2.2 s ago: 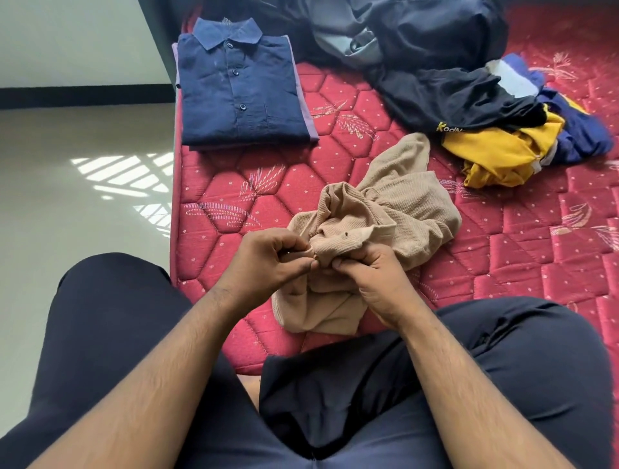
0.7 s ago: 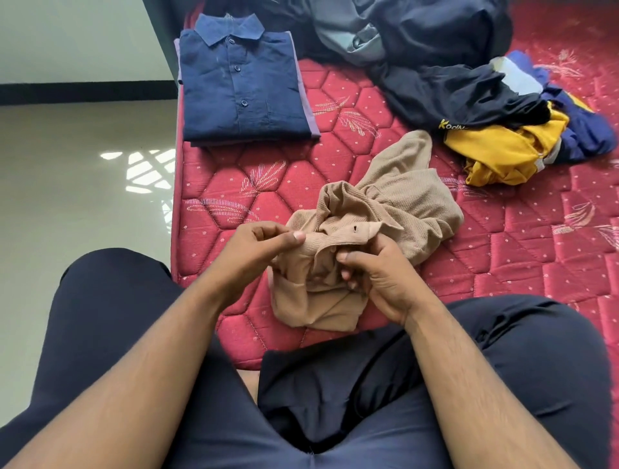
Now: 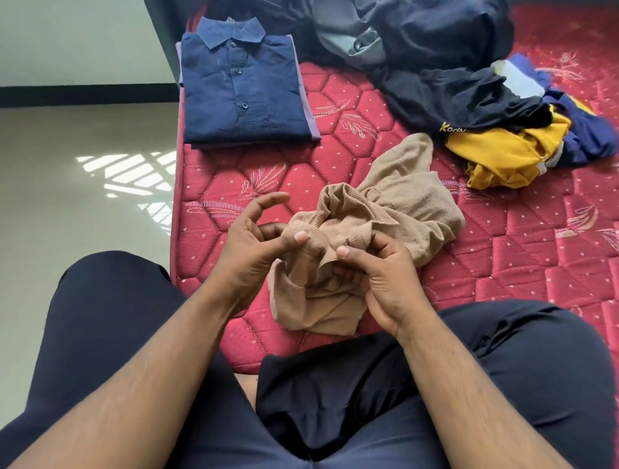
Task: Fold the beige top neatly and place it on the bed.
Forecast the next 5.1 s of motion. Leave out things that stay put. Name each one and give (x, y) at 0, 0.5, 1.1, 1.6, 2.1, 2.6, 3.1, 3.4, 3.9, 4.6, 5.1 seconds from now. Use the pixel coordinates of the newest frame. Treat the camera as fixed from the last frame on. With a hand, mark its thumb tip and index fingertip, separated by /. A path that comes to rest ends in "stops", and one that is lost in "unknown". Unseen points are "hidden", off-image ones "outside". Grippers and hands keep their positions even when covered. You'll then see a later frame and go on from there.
beige ribbed top: (368, 224) (365, 224) (364, 224) (366, 228) (367, 229) (368, 225) (366, 226) (367, 226) (368, 223) (354, 240) outside
left hand: (312, 240)/(293, 199) (313, 238)/(298, 196) (321, 251)/(307, 200) (324, 267)/(322, 215) (319, 262)/(332, 229) (314, 257)/(317, 214) (314, 253)/(297, 226) (315, 249)/(311, 227) (322, 264)/(319, 226) (287, 255)/(274, 257) outside
right hand: (335, 252)/(340, 242) (341, 240)/(343, 234) (326, 255)/(328, 249) (331, 265)/(325, 263) (319, 270)/(326, 268) (319, 260)/(332, 270) (319, 260)/(324, 261) (328, 257)/(331, 266) (355, 232)/(356, 225) (372, 259)/(365, 233) outside

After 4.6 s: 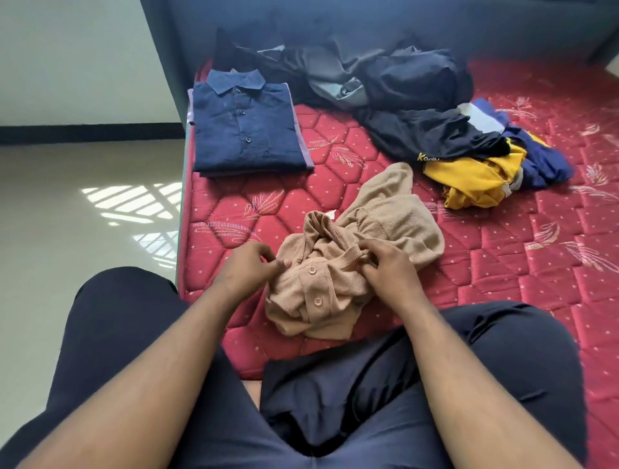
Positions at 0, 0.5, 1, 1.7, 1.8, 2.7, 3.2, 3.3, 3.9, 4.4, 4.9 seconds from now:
beige ribbed top: (346, 251) (364, 59) (336, 202) (326, 216) (327, 217) (328, 212) (323, 212) (325, 207) (346, 198) (348, 199) (343, 192)
left hand: (287, 266)/(275, 268) outside (263, 266)/(266, 261) (260, 233)/(252, 228) (257, 235)/(252, 230) (237, 208)/(235, 210) (222, 211)/(228, 212) (248, 197)/(248, 197) (319, 237)/(323, 238) (317, 235)/(318, 237) (331, 247)/(334, 242)
right hand: (363, 268)/(356, 245) outside (409, 279)/(398, 276) (415, 262)/(419, 264) (411, 262)/(418, 260) (397, 248)/(413, 243) (411, 246)/(425, 240) (405, 231)/(418, 225) (369, 225)/(363, 221) (363, 230)/(370, 223) (334, 243)/(343, 241)

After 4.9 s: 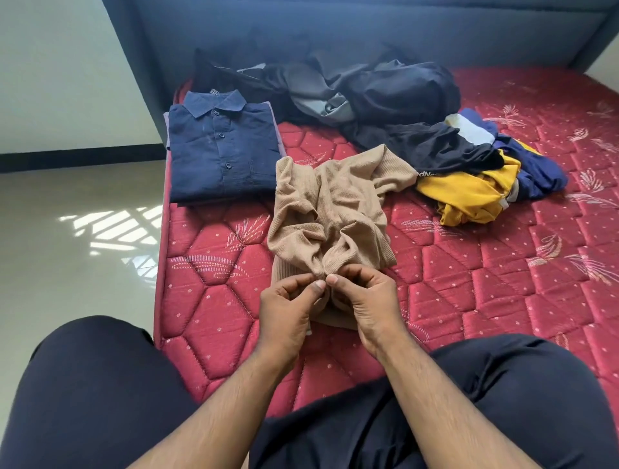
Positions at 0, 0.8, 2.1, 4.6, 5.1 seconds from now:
beige ribbed top: (332, 222) (334, 221) (360, 192) hidden hidden
left hand: (322, 283)/(325, 278) (316, 290)/(329, 280) (371, 134)/(379, 132) unknown
right hand: (324, 279)/(335, 277) (322, 274)/(330, 270) (336, 254)/(369, 226) unknown

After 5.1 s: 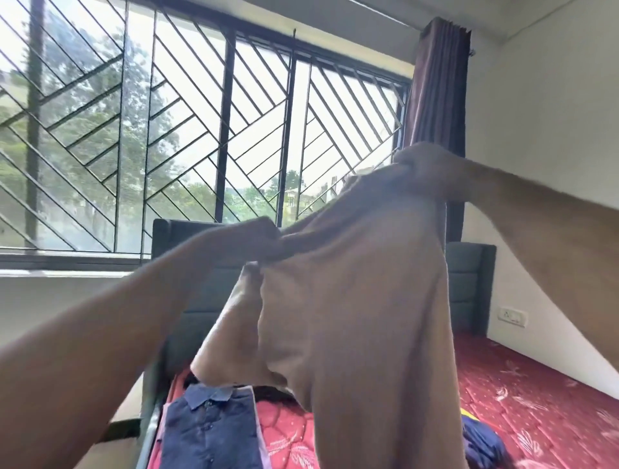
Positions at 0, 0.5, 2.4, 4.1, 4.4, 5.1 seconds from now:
beige ribbed top: (364, 303) (359, 302) (360, 307) hidden (320, 417) outside

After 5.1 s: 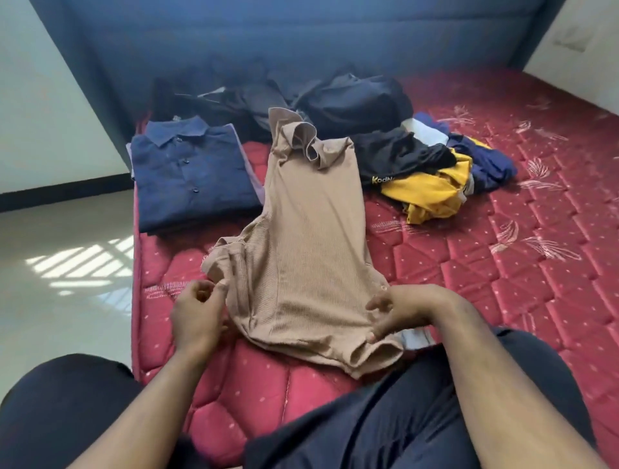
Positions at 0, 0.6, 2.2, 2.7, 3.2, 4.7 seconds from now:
beige ribbed top: (309, 251) (308, 243) (324, 243) (312, 318) (307, 274) (306, 230)
left hand: (229, 278)/(219, 292) (226, 262)/(237, 258) (277, 316)/(296, 307) (244, 399)/(243, 397) (276, 237)/(283, 238) (267, 286)/(272, 272)
right hand: (371, 340)/(370, 313) (303, 346)/(313, 272) (394, 309)/(354, 296) (375, 383)/(388, 384) (333, 259)/(336, 256) (337, 298)/(326, 261)

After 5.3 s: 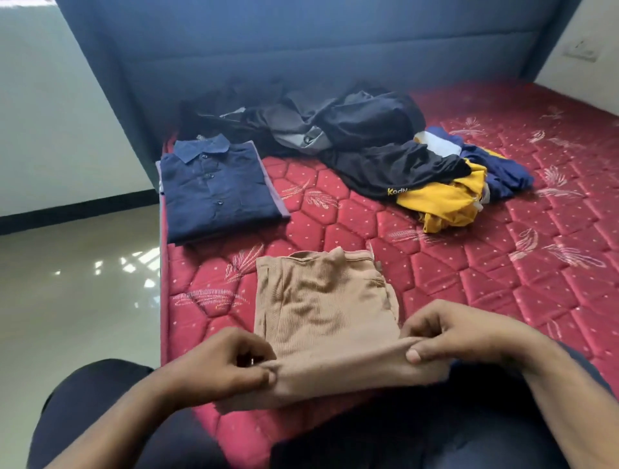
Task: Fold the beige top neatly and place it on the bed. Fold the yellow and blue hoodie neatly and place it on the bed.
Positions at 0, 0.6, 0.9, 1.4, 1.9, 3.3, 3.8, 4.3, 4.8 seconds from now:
beige ribbed top: (329, 329) (321, 292) (320, 298) (316, 298) (321, 295) (219, 269) stops
yellow and blue hoodie: (462, 186) (462, 186) (462, 186) (462, 186) (462, 186) (462, 186) (454, 194) (402, 272) (377, 296)
left hand: (273, 383)/(264, 391) (283, 283)/(265, 289) (257, 290)/(254, 301) (287, 295)/(264, 264) (285, 275)/(285, 270) (380, 225)/(366, 206) (370, 213)/(365, 208) (307, 326)/(336, 285) (302, 348)/(322, 327)
right hand: (409, 364)/(408, 366) (361, 281)/(385, 273) (375, 287)/(389, 285) (340, 295)/(352, 264) (349, 279)/(352, 274) (411, 236)/(413, 207) (401, 235)/(394, 238) (349, 292)/(348, 300) (389, 327)/(375, 321)

